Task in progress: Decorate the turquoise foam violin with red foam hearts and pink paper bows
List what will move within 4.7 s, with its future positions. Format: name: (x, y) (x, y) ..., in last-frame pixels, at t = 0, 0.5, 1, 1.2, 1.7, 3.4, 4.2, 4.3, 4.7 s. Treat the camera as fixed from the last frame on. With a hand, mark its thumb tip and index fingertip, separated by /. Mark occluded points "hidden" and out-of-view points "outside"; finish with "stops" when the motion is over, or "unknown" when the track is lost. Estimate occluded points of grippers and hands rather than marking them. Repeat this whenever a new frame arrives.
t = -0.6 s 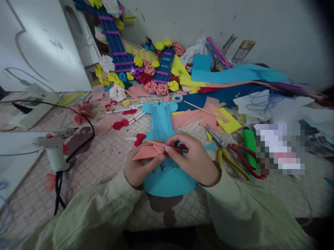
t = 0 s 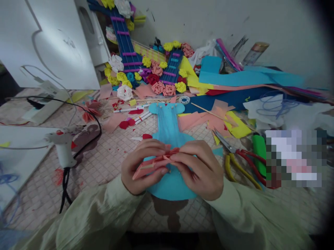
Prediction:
pink folded paper bow: (155, 163) (152, 164) (156, 155) (156, 151) (154, 145) (151, 145) (151, 143) (156, 147) (164, 154)
short wooden stick: (162, 160) (160, 161) (165, 147) (165, 145) (166, 142) (167, 142) (218, 137) hidden hidden
left hand: (167, 171)/(166, 155) (166, 170)/(166, 158) (167, 160)/(169, 149) (165, 153)/(165, 147) (156, 145)/(157, 142) (151, 141)/(157, 141) (149, 141)/(151, 135) (155, 148)/(155, 140) (162, 160)/(162, 147)
right hand: (173, 162)/(170, 159) (172, 162)/(168, 160) (173, 151)/(170, 151) (172, 149)/(171, 148) (176, 147)/(169, 145) (178, 147)/(169, 146) (210, 135)/(207, 130) (194, 146)/(190, 131) (173, 160)/(174, 146)

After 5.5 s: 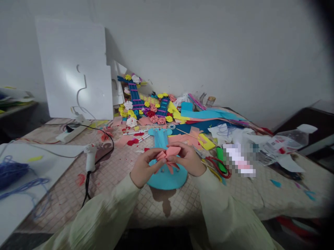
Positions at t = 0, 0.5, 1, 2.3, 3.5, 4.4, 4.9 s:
pink folded paper bow: (169, 156) (163, 152) (168, 143) (165, 149) (163, 150) (165, 154) (165, 155)
short wooden stick: hidden hidden hidden hidden (182, 138) (163, 148) (162, 148)
left hand: (167, 160)/(166, 152) (161, 155)/(163, 151) (168, 145)/(166, 148) (162, 150)/(162, 151) (160, 147)/(160, 150) (163, 151)/(167, 150) (164, 152)/(167, 151)
right hand: (168, 159)/(168, 148) (164, 155)/(162, 154) (169, 142)/(169, 142) (165, 149)/(165, 146) (182, 140)/(180, 140) (172, 149)/(163, 145) (171, 150)/(163, 149)

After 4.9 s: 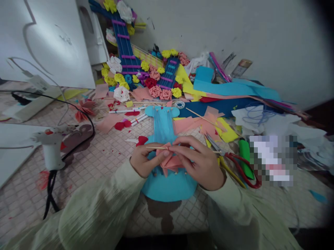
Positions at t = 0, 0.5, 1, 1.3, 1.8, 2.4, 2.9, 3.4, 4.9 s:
pink folded paper bow: (169, 160) (169, 160) (170, 160) (170, 161) (169, 160) (169, 156) (168, 154) (168, 152) (165, 151)
left hand: (168, 152)/(172, 150) (168, 153)/(173, 152) (167, 154)/(171, 154) (167, 154)/(172, 153) (169, 155)/(173, 152) (168, 153)/(171, 152) (167, 149)/(168, 149) (167, 150)/(167, 147) (159, 145)/(160, 148)
right hand: (181, 153)/(167, 151) (177, 152)/(169, 148) (175, 152)/(170, 151) (175, 152)/(171, 151) (174, 151)/(172, 153) (175, 151)/(172, 152) (177, 149)/(176, 150) (176, 150)/(176, 149) (172, 152)/(171, 153)

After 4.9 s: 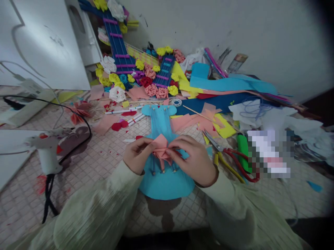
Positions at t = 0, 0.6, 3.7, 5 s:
white hot glue gun: (47, 151) (47, 151) hidden (151, 196)

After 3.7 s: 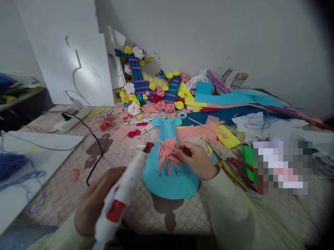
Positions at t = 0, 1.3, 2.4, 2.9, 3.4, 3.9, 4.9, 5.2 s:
white hot glue gun: hidden (156, 187) (153, 186) (151, 185) (150, 184) (149, 184) (78, 149) (79, 150)

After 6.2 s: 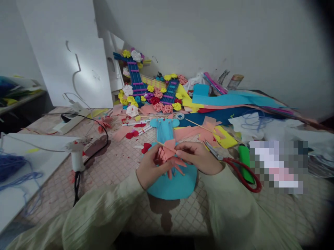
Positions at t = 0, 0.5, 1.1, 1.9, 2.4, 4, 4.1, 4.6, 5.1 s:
pink folded paper bow: (170, 156) (165, 153) (163, 152) (162, 151) (163, 152) hidden (163, 157) (167, 163) (166, 162)
short wooden stick: (170, 149) (167, 149) (165, 150) (166, 151) (168, 153) (191, 135) (183, 142) (173, 150) (170, 150)
left hand: (177, 161)/(171, 156) (168, 158)/(165, 154) (166, 157)/(164, 156) (165, 157)/(164, 155) (164, 158)/(164, 153) unknown
right hand: (176, 152)/(175, 155) (172, 152)/(171, 154) (170, 152)/(169, 152) (170, 153)/(168, 154) (171, 153)/(171, 160) (180, 148)/(180, 144) (177, 151)/(177, 149) (168, 158)/(170, 159) (167, 157)/(168, 155)

